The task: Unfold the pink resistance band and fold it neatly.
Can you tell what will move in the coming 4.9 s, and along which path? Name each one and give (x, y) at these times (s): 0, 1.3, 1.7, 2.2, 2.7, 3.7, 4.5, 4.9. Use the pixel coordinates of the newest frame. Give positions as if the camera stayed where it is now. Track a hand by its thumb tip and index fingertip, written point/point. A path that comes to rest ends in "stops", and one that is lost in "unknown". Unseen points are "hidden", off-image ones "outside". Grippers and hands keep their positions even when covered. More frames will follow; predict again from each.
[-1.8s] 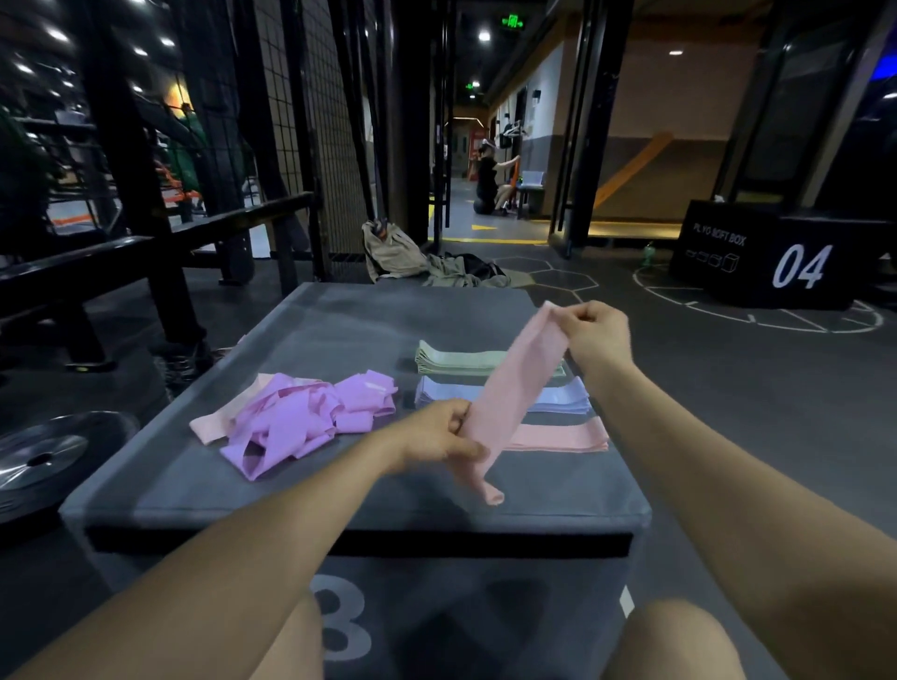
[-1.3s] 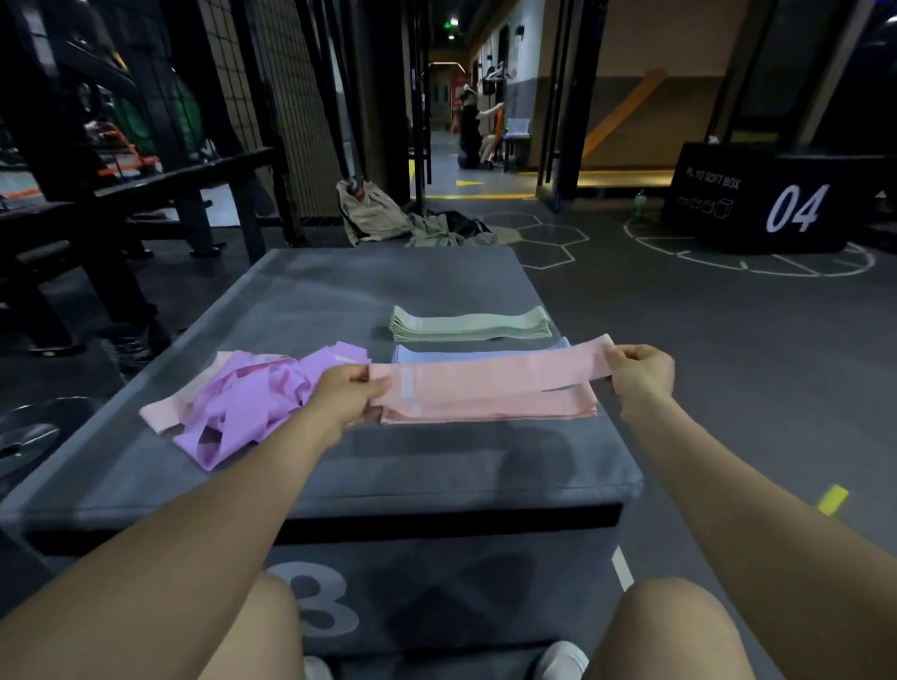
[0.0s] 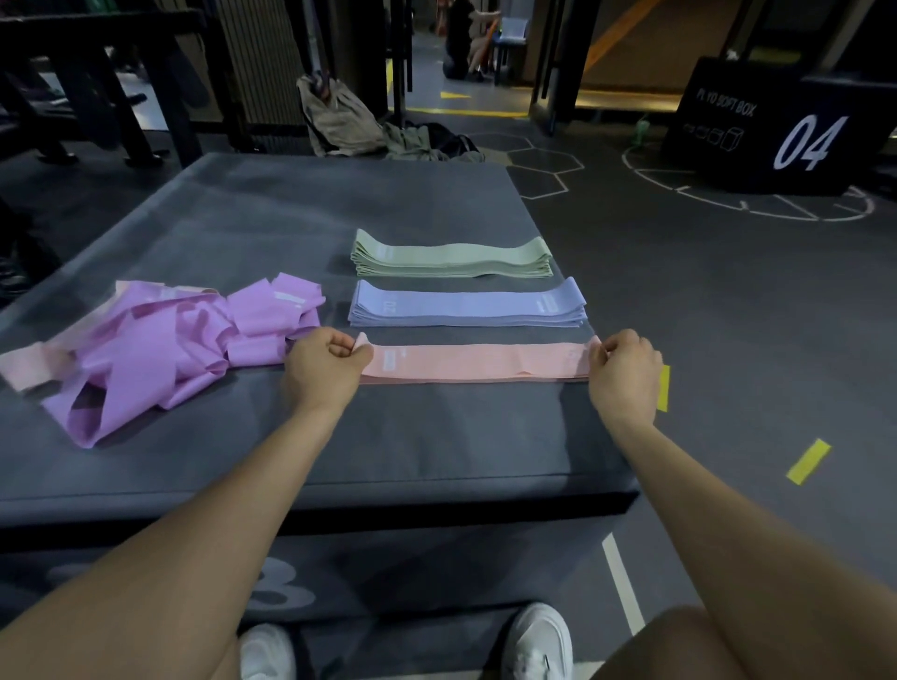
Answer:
pink resistance band: (476, 360) (467, 358) (470, 360) (452, 376) stops
pink resistance band: (67, 341) (67, 341) (67, 341) (67, 341) (67, 341) outside (234, 244) (310, 331)
left hand: (366, 345)/(355, 351) (390, 384)/(381, 322) (383, 357)/(398, 348) (322, 320)/(336, 307) (127, 321)/(146, 302) outside (140, 79)/(131, 139) (232, 176)/(219, 203)
right hand: (604, 340)/(611, 350) (480, 382)/(485, 336) (502, 355)/(493, 342) (428, 344)/(420, 319) (242, 320)/(232, 301) (73, 267)/(104, 232) (271, 169)/(283, 200) (353, 336)/(359, 348)

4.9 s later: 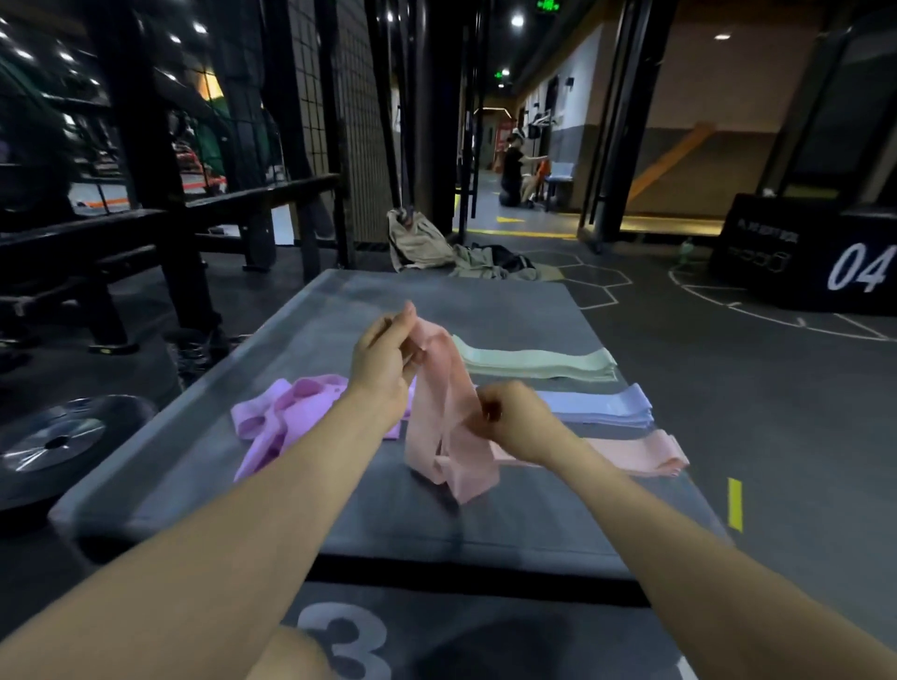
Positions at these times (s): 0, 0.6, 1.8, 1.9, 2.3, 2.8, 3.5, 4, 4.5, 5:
pink resistance band: (446, 414) (434, 430) (391, 479) (394, 477) (389, 478) (449, 433) (565, 447) (563, 448) (555, 448) (577, 450)
left hand: (414, 308)/(409, 325) (338, 320)/(345, 336) (302, 458)/(303, 453) (308, 454)/(303, 454) (285, 458)/(291, 453) (331, 379)/(333, 376) (461, 404)/(460, 406) (457, 423)/(451, 414) (447, 421)/(453, 413) (462, 453)/(453, 407)
right hand: (475, 420)/(484, 429) (524, 375)/(520, 369) (474, 489)/(485, 466) (475, 491)/(483, 471) (477, 472)/(475, 471) (556, 402)/(555, 403) (674, 420)/(672, 425) (671, 435)/(674, 423) (532, 466)/(531, 431) (498, 460)/(498, 423)

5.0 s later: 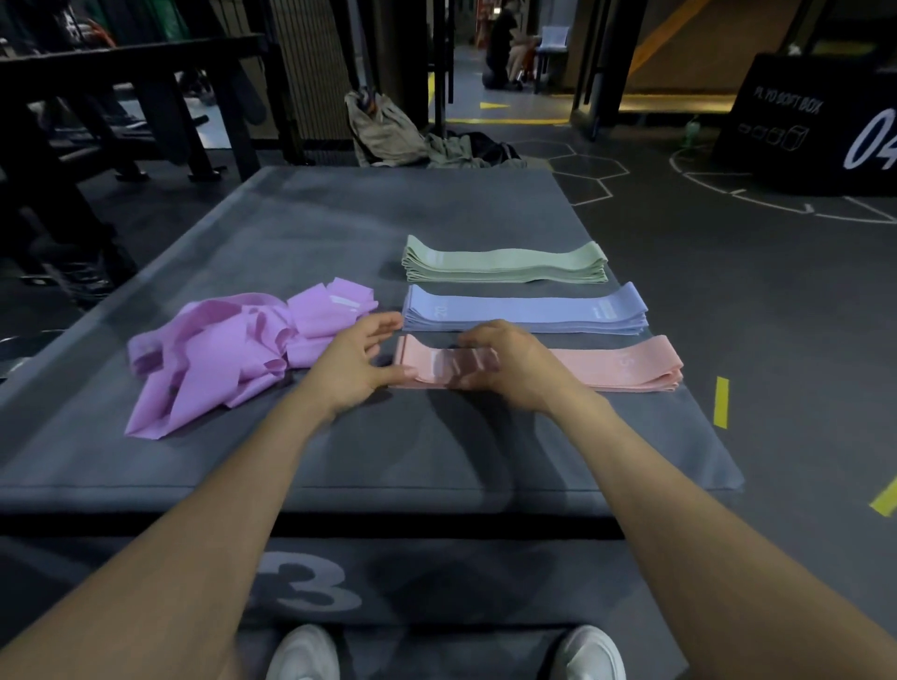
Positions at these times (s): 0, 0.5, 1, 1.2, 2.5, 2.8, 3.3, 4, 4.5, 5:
pink resistance band: (552, 366) (540, 364) (538, 366) (540, 365) (549, 367) (525, 367) (538, 368) stops
left hand: (413, 378)/(403, 322) (401, 389)/(405, 328) (400, 388)/(407, 327) (415, 364)/(413, 311) (554, 386)/(555, 341) (474, 319)/(487, 303) (389, 345)/(390, 340) (394, 354)/(394, 344) (392, 343)/(395, 341) (402, 343)/(397, 335)
right hand: (456, 383)/(458, 338) (414, 381)/(412, 349) (406, 382)/(403, 339) (416, 380)/(417, 333) (582, 385)/(581, 350) (523, 362)/(524, 323) (434, 345)/(427, 326) (423, 341)/(419, 338) (415, 337)/(415, 337) (427, 343)/(411, 323)

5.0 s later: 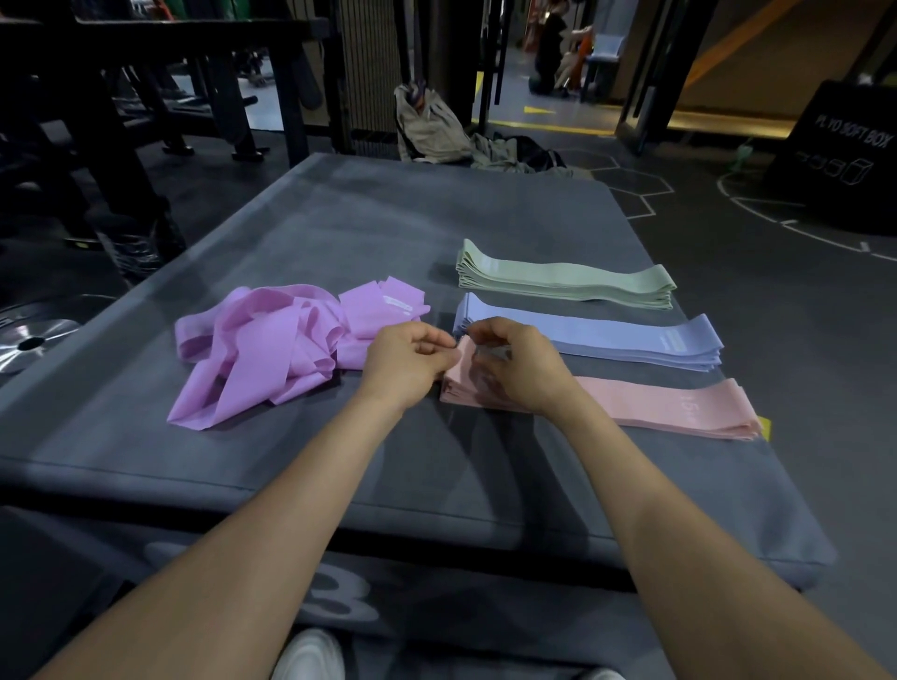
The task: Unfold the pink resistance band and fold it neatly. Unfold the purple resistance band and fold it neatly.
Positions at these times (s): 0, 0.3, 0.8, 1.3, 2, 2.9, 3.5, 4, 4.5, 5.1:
pink resistance band: (603, 398) (604, 397) (618, 398) (621, 399) (624, 402) (613, 397) (600, 394) stops
pile of purple resistance bands: (289, 342) (289, 342) (289, 342) (289, 342) (289, 342) (289, 342) (289, 342) (289, 342) (289, 342) (282, 316)
left hand: (457, 354)/(455, 346) (458, 349)/(456, 340) (463, 357)/(460, 350) (464, 411)/(465, 342) (461, 408)/(462, 352) (479, 382)/(486, 378) (557, 380)/(566, 368) (580, 407)/(599, 392) (340, 356)/(348, 323) (278, 345)/(264, 302)
right hand: (483, 357)/(467, 333) (487, 351)/(471, 344) (502, 349)/(493, 352) (501, 355)/(498, 360) (496, 364)/(486, 366) (526, 425)/(530, 361) (614, 389)/(616, 348) (672, 397)/(665, 381) (417, 363)/(411, 331) (318, 329)/(329, 321)

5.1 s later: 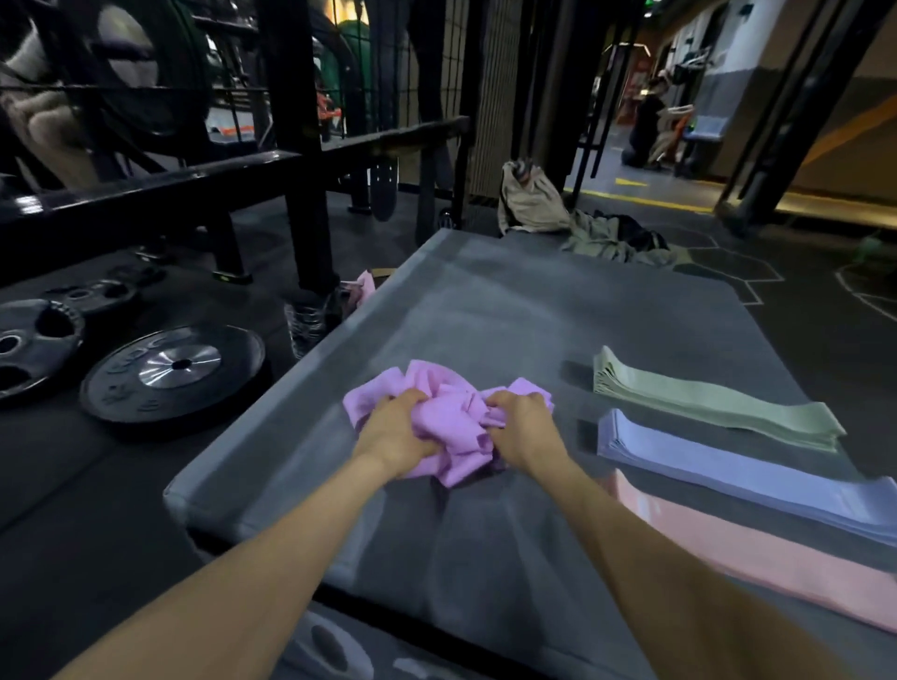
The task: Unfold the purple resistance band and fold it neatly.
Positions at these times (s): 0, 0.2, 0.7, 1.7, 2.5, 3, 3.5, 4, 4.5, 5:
pile of purple resistance bands: (448, 416) (460, 378) (475, 359) (492, 366) stops
purple resistance band: hidden hidden hidden (458, 323) (486, 463) (482, 460) (453, 473) (447, 479) (441, 478) (413, 456)
left hand: (438, 441)/(425, 394) (458, 369)/(452, 347) (434, 358)/(442, 357) (442, 257)/(469, 193) (454, 434)/(428, 412) (368, 389)/(367, 400) (372, 413)/(357, 427) (345, 435)/(317, 412) (336, 412)/(311, 442) (288, 433)/(285, 414)
right hand: (476, 431)/(479, 419) (506, 372)/(493, 362) (511, 374)/(509, 352) (489, 275)/(471, 307) (582, 395)/(563, 391) (593, 416)/(591, 417) (570, 440)/(593, 462) (556, 484)/(552, 455) (562, 458)/(574, 464) (551, 466)/(544, 463)

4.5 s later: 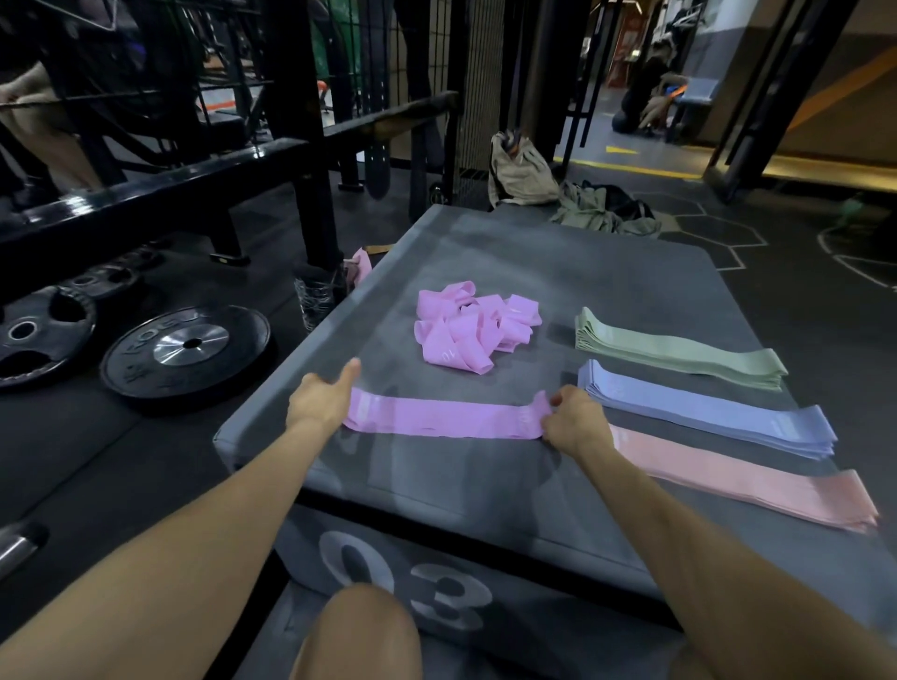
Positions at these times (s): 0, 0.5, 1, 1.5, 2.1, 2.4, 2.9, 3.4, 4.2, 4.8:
purple resistance band: (446, 418) (422, 400) (419, 409) (431, 409) stops
purple resistance band: hidden hidden hidden hidden hidden (460, 346) (475, 291) (490, 280) (530, 378) (504, 406)
left hand: (353, 369)/(332, 396) (313, 389)/(308, 374) (304, 390)/(300, 383) (315, 392)/(324, 375) (397, 358)/(397, 348) (442, 354)/(441, 334) (467, 281)/(457, 281) (481, 199)/(481, 212) (466, 279)/(475, 239) (460, 317)/(470, 268)
right hand: (546, 400)/(557, 406) (537, 407)/(531, 403) (530, 391)/(533, 407) (548, 408)/(550, 402) (516, 370)/(511, 356) (479, 364)/(481, 354) (493, 255)/(492, 266) (531, 188)/(550, 210) (542, 315)/(547, 289) (586, 309)/(571, 296)

